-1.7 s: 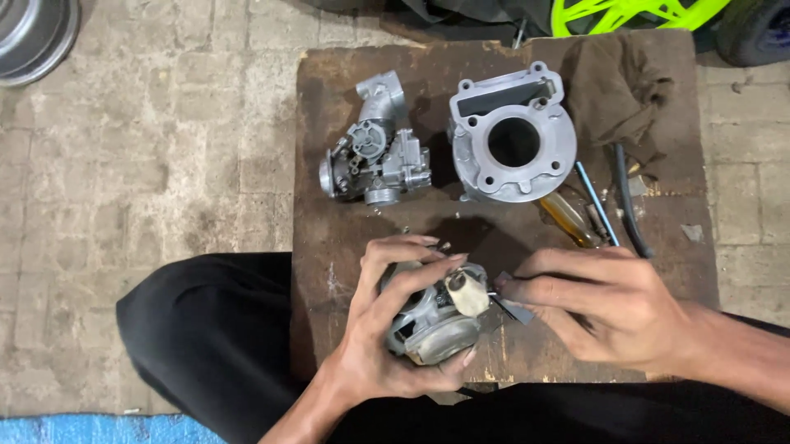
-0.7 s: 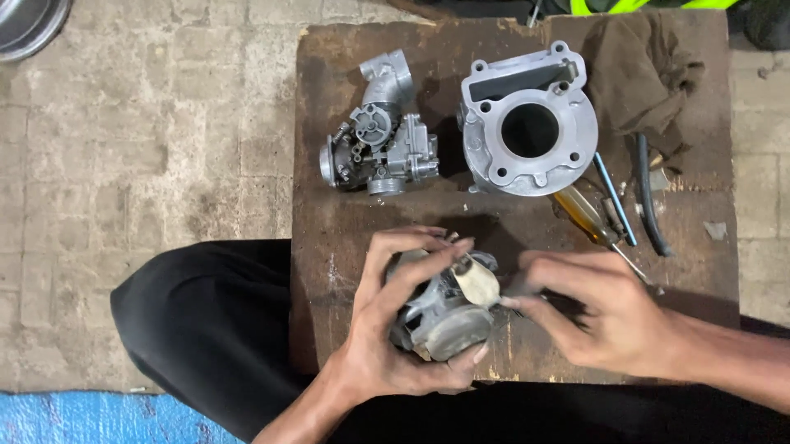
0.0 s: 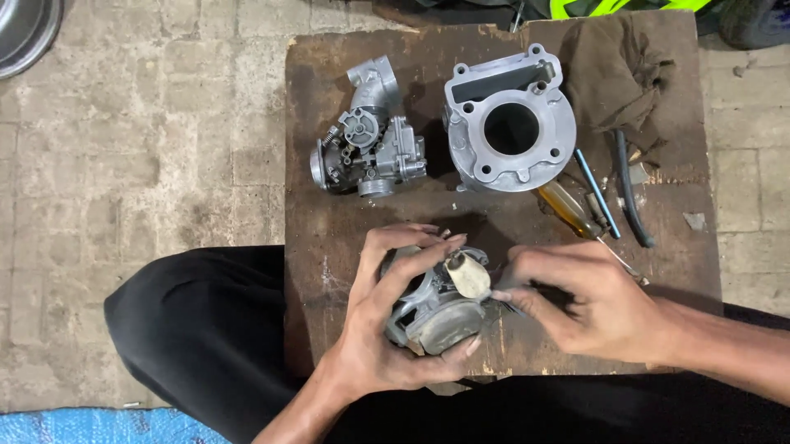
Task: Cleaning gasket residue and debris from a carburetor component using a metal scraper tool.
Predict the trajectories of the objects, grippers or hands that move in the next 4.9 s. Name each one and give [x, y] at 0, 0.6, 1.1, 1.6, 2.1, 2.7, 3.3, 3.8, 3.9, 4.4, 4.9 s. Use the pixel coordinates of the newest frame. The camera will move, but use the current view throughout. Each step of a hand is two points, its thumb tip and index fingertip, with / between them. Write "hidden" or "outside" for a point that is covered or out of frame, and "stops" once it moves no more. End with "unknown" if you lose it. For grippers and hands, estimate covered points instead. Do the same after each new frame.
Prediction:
carburetor with cream plastic fitting: [436, 298] [457, 314] [429, 301] [410, 276] [425, 280] [428, 283] [423, 278] [429, 274] stops
slim metal scraper brush: [541, 291] [591, 274] [606, 229] [586, 212] [599, 229] [527, 387] [505, 360] [506, 372] [511, 354] [514, 376] [513, 356]
left hand: [478, 343]/[451, 246] [493, 366]/[475, 266] [485, 343]/[398, 264] [456, 299]/[427, 278] [479, 313]/[419, 242] [483, 324]/[441, 247] [478, 305]/[455, 263] [485, 298]/[461, 261] [487, 300]/[465, 262] [486, 305]/[462, 266] [502, 311]/[465, 267]
right hand: [506, 295]/[500, 297] [597, 289]/[566, 288] [609, 244]/[590, 216] [605, 225]/[594, 214] [603, 244]/[596, 235] [508, 382]/[525, 377] [493, 350]/[497, 349] [494, 357]/[495, 350] [496, 339]/[498, 329] [500, 362]/[495, 355] [500, 347]/[494, 333]

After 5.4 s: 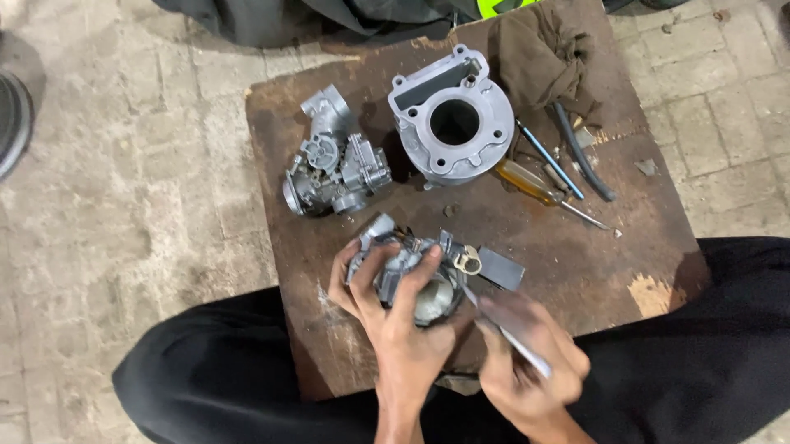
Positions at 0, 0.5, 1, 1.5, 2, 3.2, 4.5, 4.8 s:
slim metal scraper brush: [505, 328] [489, 324] [501, 332] [553, 351] [498, 320] [506, 339] [524, 354] [598, 385]
left hand: [486, 287]/[441, 254] [464, 277]/[436, 251] [452, 283]/[420, 251] [478, 288]/[409, 252] [466, 280]/[439, 256] [467, 286]/[447, 254] [485, 287]/[451, 258] [464, 296]/[416, 260]
right hand: [483, 324]/[488, 308] [474, 324]/[472, 301] [491, 320]/[487, 322] [544, 332]/[534, 345] [488, 313]/[481, 301] [515, 339]/[499, 329] [519, 336]/[512, 336] [560, 376]/[625, 392]

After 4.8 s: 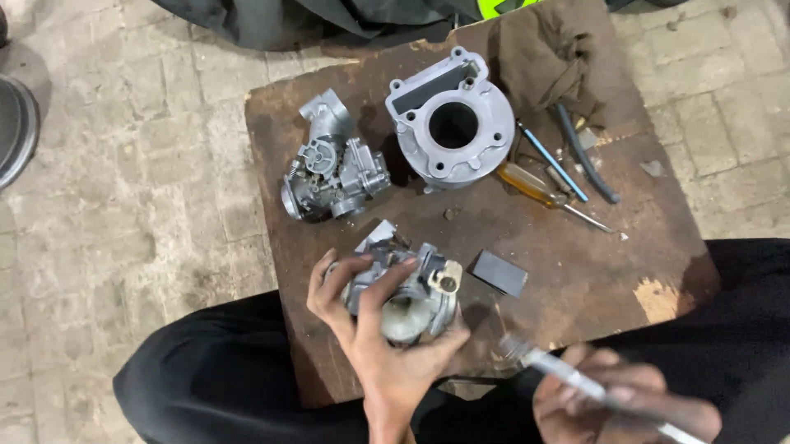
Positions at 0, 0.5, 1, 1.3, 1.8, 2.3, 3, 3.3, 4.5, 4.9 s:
carburetor with cream plastic fitting: [401, 289] [381, 282] [386, 287] [401, 286] [408, 289] [407, 288] [413, 284] stops
slim metal scraper brush: [600, 393] [539, 271] [536, 277] [520, 358] [523, 350] [503, 333] [499, 322] [521, 343] [517, 348] [514, 359]
left hand: [462, 303]/[413, 267] [443, 291]/[386, 266] [448, 298]/[393, 266] [465, 301]/[418, 259] [481, 304]/[436, 268] [468, 299]/[436, 270] [473, 289]/[443, 265] [479, 297]/[445, 268] [497, 301]/[446, 267] [492, 301]/[447, 267]
right hand: [562, 384]/[628, 401] [535, 277]/[536, 275] [543, 285]/[532, 279] [526, 400]/[511, 385] [510, 338]/[516, 329] [494, 327]/[490, 320] [486, 316]/[491, 311] [512, 340]/[510, 339] [503, 339]/[506, 332] [497, 341]/[502, 340]

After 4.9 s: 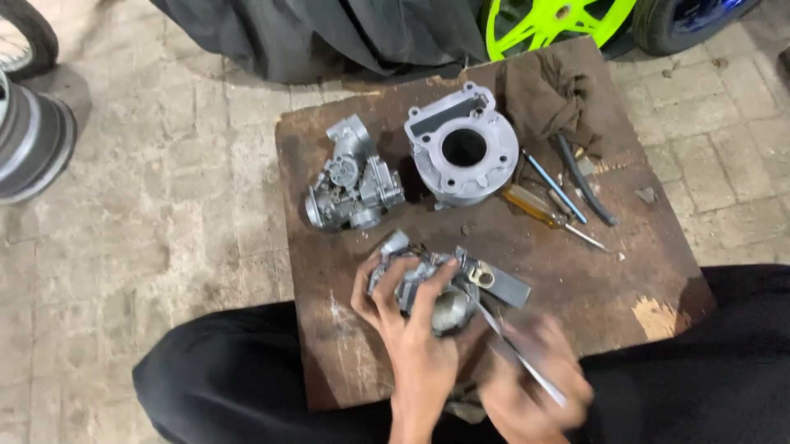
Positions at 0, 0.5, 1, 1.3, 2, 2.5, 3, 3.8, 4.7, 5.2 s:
carburetor with cream plastic fitting: [428, 286] [427, 282] [427, 283] [427, 284] [423, 286] [414, 288] [410, 292] [373, 327] [352, 318] [354, 317]
slim metal scraper brush: [517, 352] [498, 325] [520, 341] [498, 337] [520, 341] [558, 253] [525, 252] [548, 259] [438, 327] [436, 325]
left hand: [497, 302]/[457, 266] [449, 294]/[457, 265] [496, 299]/[455, 265] [466, 298]/[455, 265] [481, 301]/[453, 270] [459, 300]/[428, 270] [457, 308]/[407, 261] [397, 365]/[354, 278] [366, 351]/[334, 270] [376, 349]/[340, 271]
right hand: [501, 335]/[506, 335] [484, 321]/[484, 311] [506, 329]/[506, 321] [483, 322]/[480, 314] [497, 327]/[501, 323] [563, 262]/[558, 264] [520, 260]/[519, 248] [538, 261]/[550, 253] [431, 342]/[435, 332] [427, 339]/[434, 331]

